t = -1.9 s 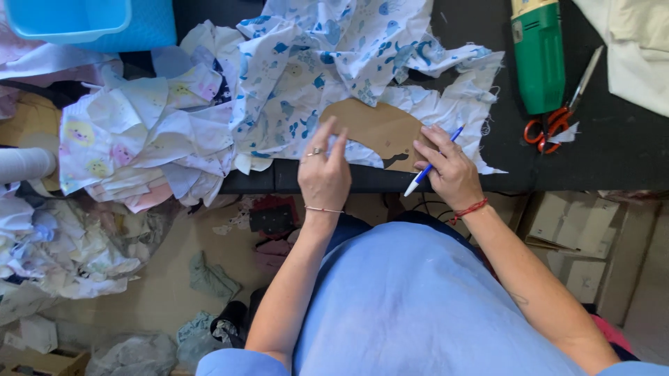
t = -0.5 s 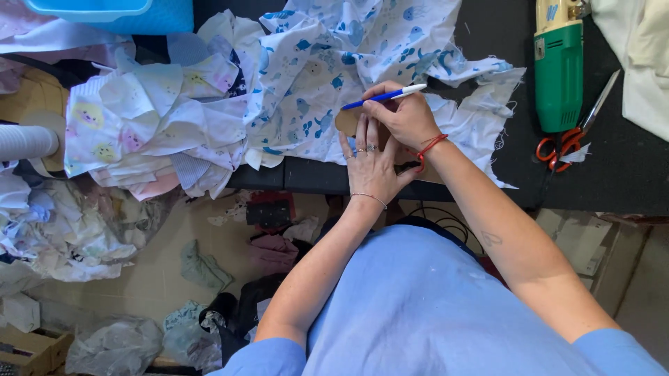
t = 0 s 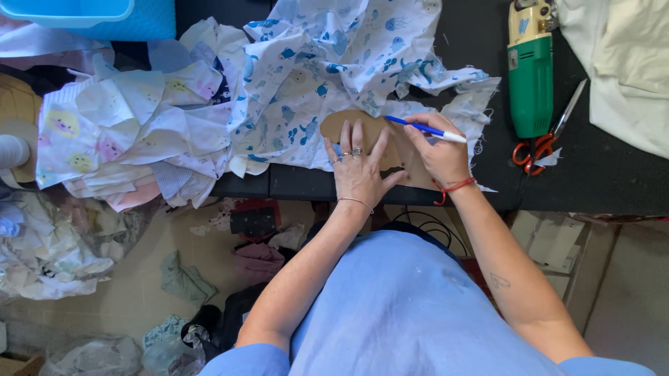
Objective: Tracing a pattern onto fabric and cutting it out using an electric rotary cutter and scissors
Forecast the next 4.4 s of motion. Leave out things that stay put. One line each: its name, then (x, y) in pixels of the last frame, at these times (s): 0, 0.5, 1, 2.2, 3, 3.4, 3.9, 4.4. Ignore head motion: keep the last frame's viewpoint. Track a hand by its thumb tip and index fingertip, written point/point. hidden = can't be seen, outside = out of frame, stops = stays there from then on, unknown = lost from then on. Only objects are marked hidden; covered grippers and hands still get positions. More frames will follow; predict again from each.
curved brown cardboard template: (395, 146) (405, 151) (380, 138) (400, 148) (329, 70) stops
blue and white pen: (424, 128) (482, 231) (415, 145) (478, 185) (587, 163) stops
green electric rotary cutter: (530, 71) (530, 71) (530, 71) (530, 71) (537, 61) (574, 153) (505, 241) (501, 232)
left hand: (402, 176)/(386, 129) (402, 178)/(386, 128) (341, 133)/(352, 132) (346, 138)/(341, 117) (389, 107)/(393, 100) (441, 184)/(447, 153) (435, 198)/(447, 190) (433, 198)/(444, 192)
right hand: (405, 125)/(406, 118) (468, 216)/(471, 212) (392, 142)/(394, 137) (462, 174)/(453, 180) (507, 85)/(553, 56) (565, 172)/(550, 149) (483, 253)/(501, 233) (480, 240)/(498, 222)

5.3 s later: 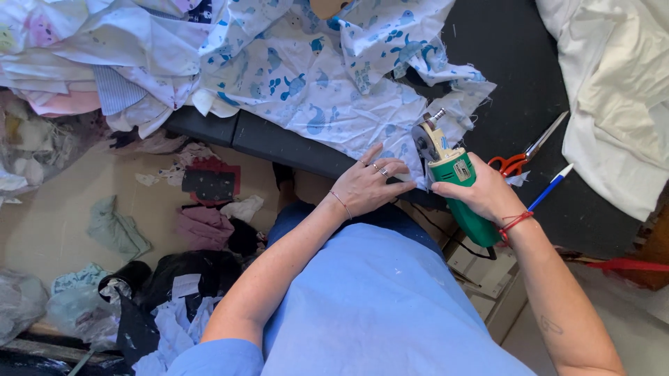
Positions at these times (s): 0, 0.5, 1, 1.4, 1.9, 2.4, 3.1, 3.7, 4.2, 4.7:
green electric rotary cutter: (454, 175) (446, 143) (443, 133) (433, 119) (416, 92) (385, 66) (351, 42) (352, 33) (420, 158) (353, 200)
left hand: (403, 186)/(412, 182) (404, 183)/(410, 180) (408, 181)/(408, 178) (406, 186)/(407, 177) (405, 185)/(405, 178) (402, 174)/(399, 181) (399, 176)/(400, 183) (302, 109)/(302, 102) (311, 124)/(313, 106) (323, 161)/(331, 138)
right hand: (430, 187)/(451, 170) (421, 160)/(441, 134) (423, 155)/(440, 125) (415, 142)/(430, 109) (407, 124)/(420, 88) (392, 99)/(394, 69) (377, 71)/(364, 42) (385, 63)/(365, 35) (421, 191)/(421, 149) (344, 216)/(370, 210)

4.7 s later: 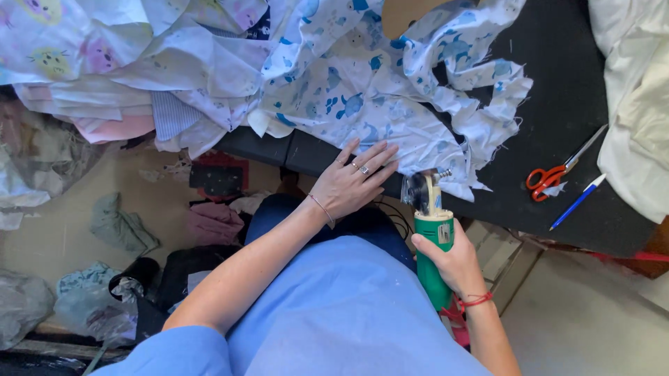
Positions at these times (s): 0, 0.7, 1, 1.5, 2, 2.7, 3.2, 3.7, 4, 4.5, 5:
green electric rotary cutter: (435, 232) (437, 219) (444, 207) (450, 182) (439, 162) (418, 158) (391, 156) (391, 141) (406, 197) (568, 194) (569, 113)
left hand: (386, 182)/(400, 162) (385, 185)/(396, 169) (385, 185)/(396, 171) (385, 185)/(396, 171) (385, 184)/(393, 172) (347, 133)/(352, 122) (345, 131)/(349, 118) (341, 127)/(347, 105) (331, 112)/(345, 88) (366, 126)/(377, 113) (384, 120)/(365, 106)
right hand: (407, 237)/(428, 229) (407, 221)/(430, 214) (417, 213)/(440, 198) (423, 199)/(441, 167) (412, 183)/(429, 149) (389, 174)/(410, 149) (358, 156)/(387, 151) (349, 133)/(376, 139) (379, 210)/(400, 183) (543, 197)/(575, 196) (541, 129)/(594, 116)

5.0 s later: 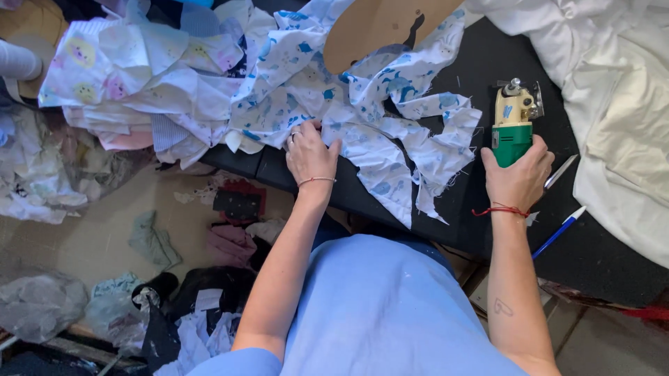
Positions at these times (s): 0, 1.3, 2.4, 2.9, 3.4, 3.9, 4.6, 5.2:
red-handled scissors: (554, 178) (537, 195) (365, 183) (361, 181) (382, 173) (503, 185) (510, 209) (452, 191)
curved piece of whale-print fabric: (378, 165) (381, 171) (337, 190) (335, 193) (263, 187) (115, 83) (113, 106) (113, 106)
ragged strip of whale-print fabric: (441, 157) (441, 157) (441, 157) (441, 157) (441, 157) (441, 157) (431, 160) (390, 224)
left hand: (337, 141)/(318, 129) (372, 157)/(364, 145) (320, 169)/(323, 169) (317, 171)/(320, 170) (228, 155)/(235, 159) (194, 29)/(183, 17) (412, 197)/(412, 171) (377, 230)/(378, 221)
right hand: (485, 152)/(533, 139) (513, 214)/(542, 203) (367, 216)/(366, 200) (361, 220)/(359, 189) (380, 217)/(366, 180) (457, 195)/(470, 193) (480, 221)/(490, 217) (452, 220)/(451, 205)

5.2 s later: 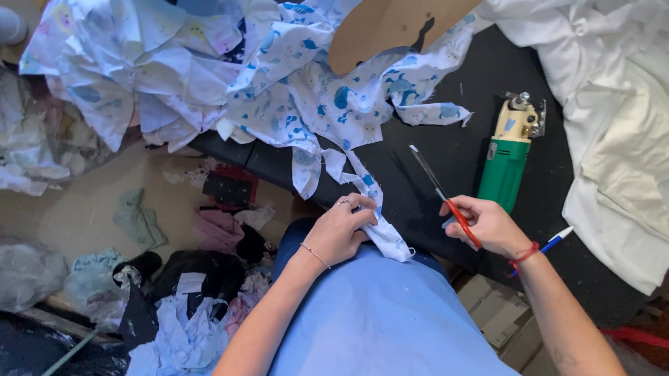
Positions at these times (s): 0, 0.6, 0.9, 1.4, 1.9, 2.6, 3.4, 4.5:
red-handled scissors: (446, 201) (364, 153) (374, 186) (287, 236) (186, 231) (137, 120) (187, 130) (449, 188)
white fabric with blue whale print: (334, 89) (334, 89) (334, 89) (334, 89) (334, 89) (334, 89) (334, 89) (322, 80)
ragged strip of whale-print fabric: (382, 228) (361, 236) (241, 280) (187, 339) (127, 268) outside outside hidden
left hand: (368, 234)/(370, 224) (350, 244)/(351, 234) (235, 285)/(246, 265) (189, 332)/(191, 317) (118, 262)/(110, 257) (10, 120)/outside outside (264, 75)/(262, 83)
right hand: (444, 230)/(445, 214) (387, 175)/(382, 161) (396, 203)/(394, 198) (311, 246)/(322, 245) (236, 251)/(242, 234) (198, 166)/(193, 158) (221, 172)/(234, 157) (444, 201)/(458, 185)

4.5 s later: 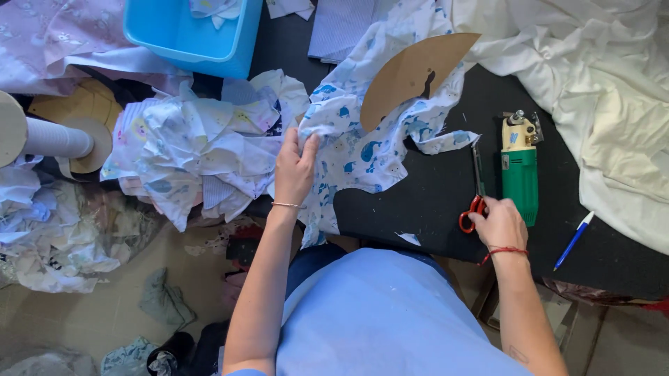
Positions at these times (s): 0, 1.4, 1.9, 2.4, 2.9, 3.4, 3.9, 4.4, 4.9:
white fabric with blue whale print: (361, 131) (318, 247) (288, 325) outside outside outside outside outside hidden
left hand: (313, 136)/(309, 143) outside outside outside outside outside outside (335, 333)/(328, 313) (387, 242)/(382, 212)
right hand: (475, 210)/(483, 193) (401, 96)/(407, 92) (321, 216)/(344, 229) outside outside outside outside (358, 328)/(341, 309) (427, 234)/(413, 207)

